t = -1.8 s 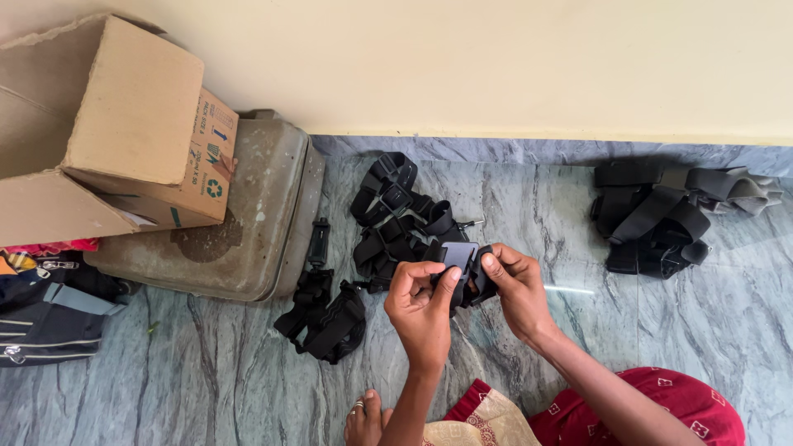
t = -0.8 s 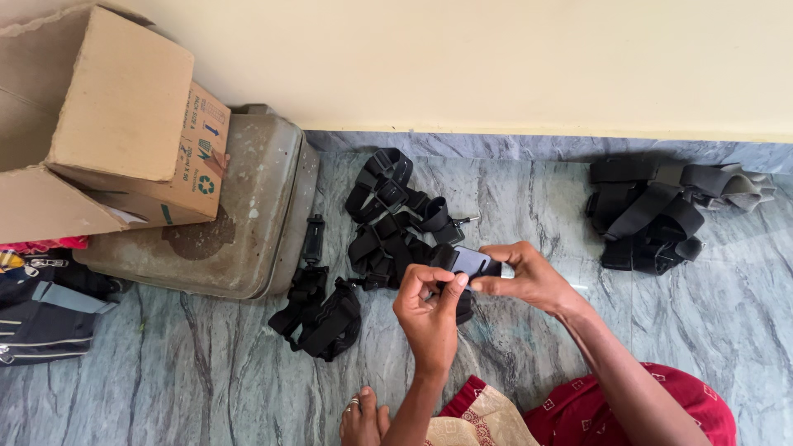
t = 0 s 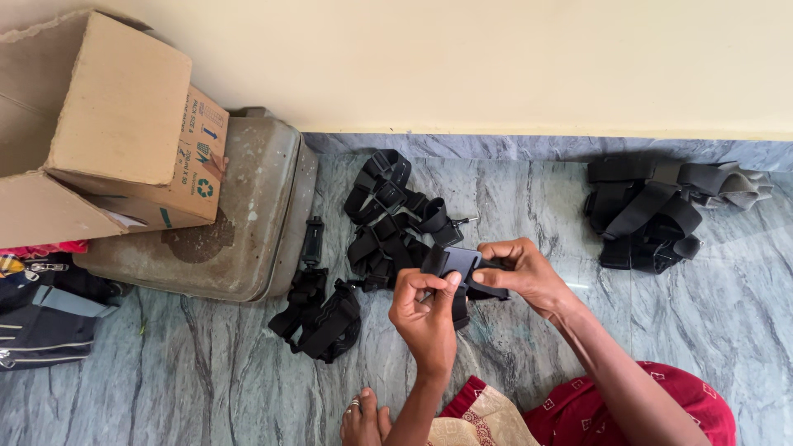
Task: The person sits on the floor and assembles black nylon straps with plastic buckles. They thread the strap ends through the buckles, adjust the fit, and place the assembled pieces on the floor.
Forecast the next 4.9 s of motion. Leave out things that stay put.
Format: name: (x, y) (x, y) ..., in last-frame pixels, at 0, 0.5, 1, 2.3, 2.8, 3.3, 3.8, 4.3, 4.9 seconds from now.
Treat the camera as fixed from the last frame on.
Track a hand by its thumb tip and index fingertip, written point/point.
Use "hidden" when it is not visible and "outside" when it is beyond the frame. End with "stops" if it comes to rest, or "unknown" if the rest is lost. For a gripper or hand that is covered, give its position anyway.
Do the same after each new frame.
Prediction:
black head strap with camera mount: (458, 273) (454, 272) (459, 272) (453, 276) (459, 276) (463, 276) (477, 278) (475, 234) (460, 230)
left hand: (457, 277)/(445, 289) (453, 276)/(442, 300) (459, 281)/(448, 302) (452, 280)/(435, 300) (462, 283)/(447, 300) (457, 279)/(438, 296) (445, 265)/(421, 272) (455, 210)/(449, 208) (463, 302)/(466, 293)
right hand: (475, 277)/(488, 282) (470, 288)/(473, 284) (477, 283)/(480, 281) (479, 280)/(480, 278) (480, 287)/(484, 281) (501, 286)/(486, 263) (512, 259)/(512, 269) (526, 252)/(502, 250) (497, 188)/(457, 193)

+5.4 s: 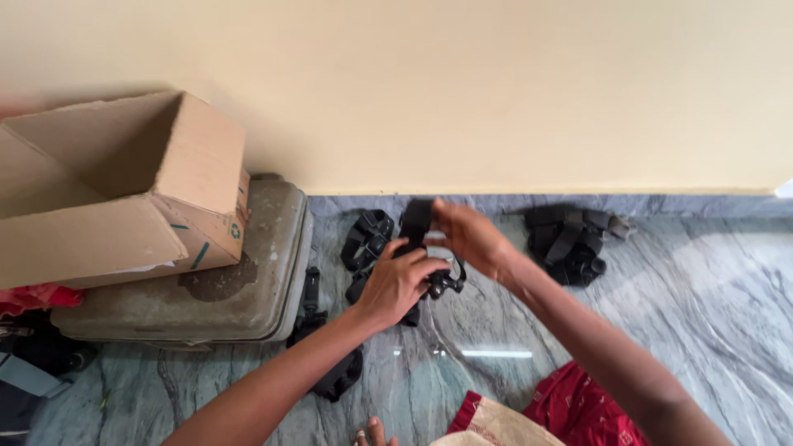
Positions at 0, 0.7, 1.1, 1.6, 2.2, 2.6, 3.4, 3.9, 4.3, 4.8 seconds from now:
black head strap with camera mount: (428, 250) (409, 281) (388, 282) (380, 286) (391, 295) (384, 277) (363, 300) (338, 301) (344, 302) (337, 291)
black head strap with mounting plate: (362, 287) (362, 287) (362, 287) (362, 287) (362, 287) (362, 287) (362, 287) (362, 287) (390, 261) (362, 177)
black head strap with mounting plate: (414, 224) (414, 224) (414, 224) (414, 224) (414, 224) (414, 224) (411, 219) (424, 162) (395, 220) (395, 220)
black thumb screw with metal shaft: (441, 232) (441, 232) (441, 232) (441, 232) (441, 220) (466, 252) hidden hidden hidden hidden
square black plastic buckle: hidden hidden (424, 268) (458, 247) (461, 280) stops
left hand: (431, 284)/(443, 267) (415, 254)/(408, 252) (398, 240)/(384, 236) (397, 255)/(386, 253) (402, 271)/(395, 254) (390, 262)/(388, 246) (366, 276)/(362, 263) (341, 277)/(338, 262) (344, 275)/(340, 260) (334, 266)/(329, 253)
right hand: (442, 203)/(420, 214) (423, 287)/(429, 271) (483, 250)/(476, 247) (472, 259)/(464, 245) (460, 229)/(451, 210) (475, 254)/(470, 231) (445, 244)/(442, 221) (484, 145)/(482, 131) (418, 274)/(418, 252) (414, 171)/(420, 162)

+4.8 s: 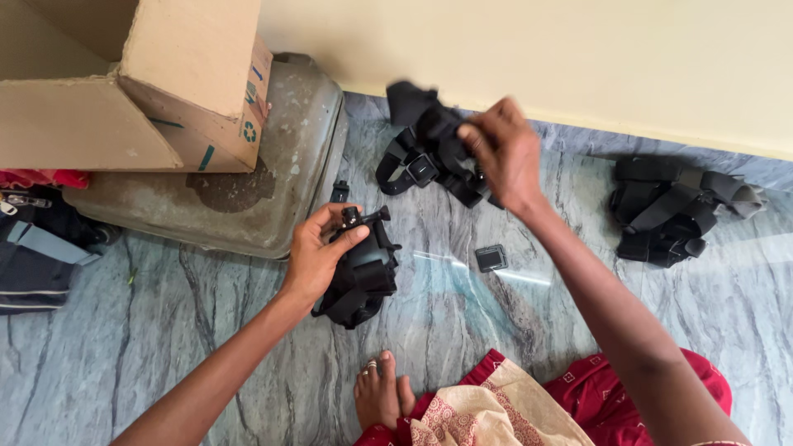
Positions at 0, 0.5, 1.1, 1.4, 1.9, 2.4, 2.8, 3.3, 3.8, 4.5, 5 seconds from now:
black head strap with camera mount: (365, 258) (336, 220) (379, 242) (396, 254) (405, 249) (411, 241) (428, 253) (414, 256) (373, 267) (426, 284) (370, 277)
black head strap with mounting plate: (431, 128) (455, 177) (466, 183) stops
black thumb screw with metal shaft: hidden hidden (462, 199) (472, 199) (486, 210) hidden hidden hidden (519, 235) stops
left hand: (365, 231)/(360, 217) (330, 196)/(321, 175) (386, 220)/(382, 193) (394, 215)/(395, 197) (404, 213)/(411, 196) (415, 225)/(420, 204) (427, 228)/(431, 207) (412, 229)/(415, 213) (378, 241)/(381, 227) (420, 263)/(419, 250) (361, 286)/(368, 248)
right hand: (462, 135)/(469, 126) (470, 170)/(475, 170) (462, 197)/(450, 188) (466, 189)/(455, 177) (482, 218)/(483, 207) (475, 221)/(477, 202) (453, 218)/(459, 208) (490, 226)/(485, 204) (474, 252)/(472, 240) (435, 245)/(444, 258) (500, 192)/(488, 171)

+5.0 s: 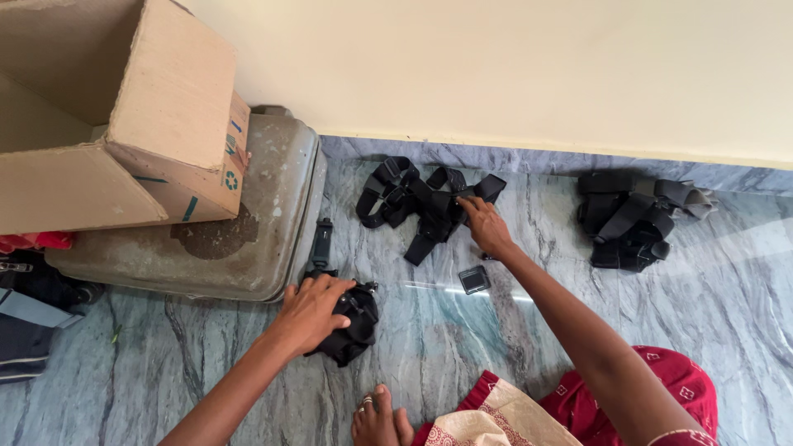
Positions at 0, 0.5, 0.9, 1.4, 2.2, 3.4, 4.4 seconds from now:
black head strap with camera mount: (353, 312) (356, 314) (349, 331) stops
black head strap with mounting plate: (437, 211) (483, 161) (404, 254) (340, 252) (350, 256) (398, 268) (395, 275)
black head strap with mounting plate: (471, 190) (471, 190) (471, 190) (438, 201) (425, 189) stops
left hand: (346, 322)/(350, 283) (373, 301)/(373, 273) (404, 253)/(393, 233) (355, 254)/(347, 249) (353, 274)/(345, 252) (383, 254)/(380, 230) (387, 267)/(371, 264)
right hand: (473, 218)/(460, 200) (505, 134)/(504, 133) (425, 195)/(421, 183) (447, 182)/(441, 172) (459, 162)/(454, 156) (444, 236)/(434, 232) (379, 295)/(391, 285)

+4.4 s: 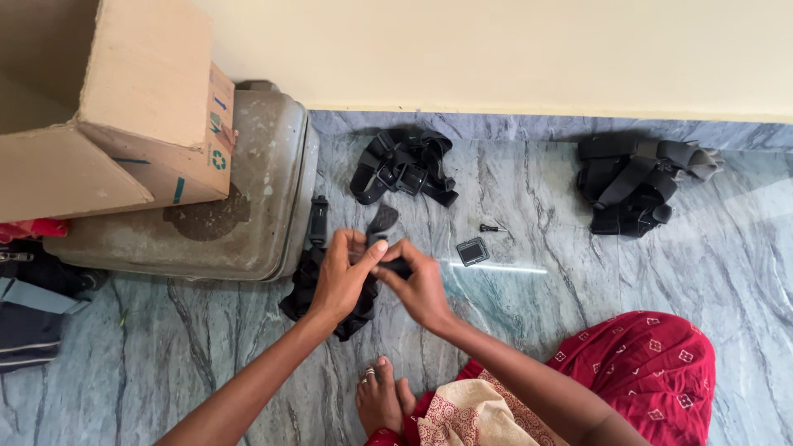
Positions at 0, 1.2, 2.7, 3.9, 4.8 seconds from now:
black head strap with camera mount: (353, 310) (353, 310) (353, 310) (353, 310) (326, 258)
black head strap with mounting plate: (384, 248) (379, 261) (389, 272) (490, 226) (496, 213)
left hand: (382, 243)/(365, 240) (357, 247)/(365, 241) (361, 271)/(359, 262) (402, 239)/(402, 237) (317, 259)/(295, 239)
right hand: (374, 271)/(386, 261) (489, 246)/(477, 235) (558, 218)/(577, 174) (504, 224)/(511, 197) (498, 217)/(503, 194)

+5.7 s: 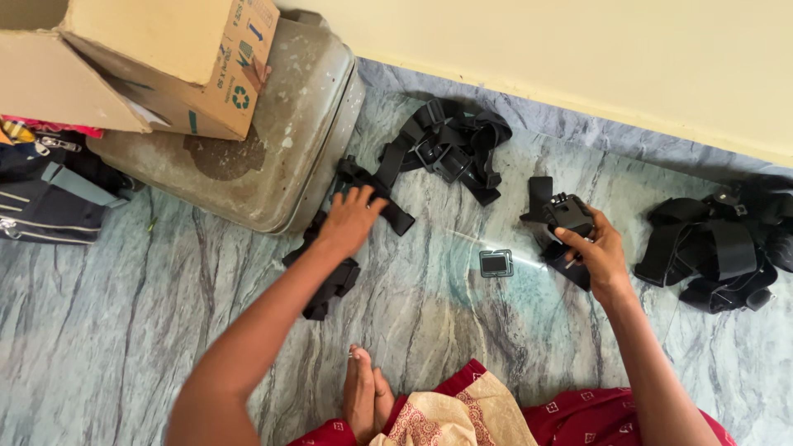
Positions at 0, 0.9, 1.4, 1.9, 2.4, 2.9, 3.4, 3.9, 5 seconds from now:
black head strap with camera mount: (372, 198) (378, 267) (385, 271) stops
black head strap with mounting plate: (560, 223) (556, 222) (555, 221) (554, 221) (629, 210) (624, 211) (622, 208) (613, 210) (530, 221)
black head strap with mounting plate: (468, 149) (468, 149) (468, 149) (468, 149) (465, 148) (470, 89) (461, 142) (469, 148) (469, 148)
black plastic phone clamp: (341, 179) (341, 179) (341, 184) (365, 217) (380, 219) stops
square black plastic buckle: hidden hidden hidden hidden hidden (504, 153) (500, 186) (497, 209) (484, 207)
left hand: (360, 222)/(381, 203) (385, 259)/(396, 220) (338, 229)/(337, 213) (345, 245)/(325, 242) (478, 201)/(475, 176) (435, 33)/(448, 28) (462, 161)/(462, 146) (490, 219)/(490, 211) (483, 202)/(485, 181)
right hand: (559, 233)/(573, 207) (552, 235)/(568, 207) (552, 235)/(568, 208) (550, 233)/(568, 206) (640, 208)/(639, 205) (632, 210)/(635, 208) (629, 211)/(632, 208) (612, 214)/(631, 202) (547, 228)/(539, 231)

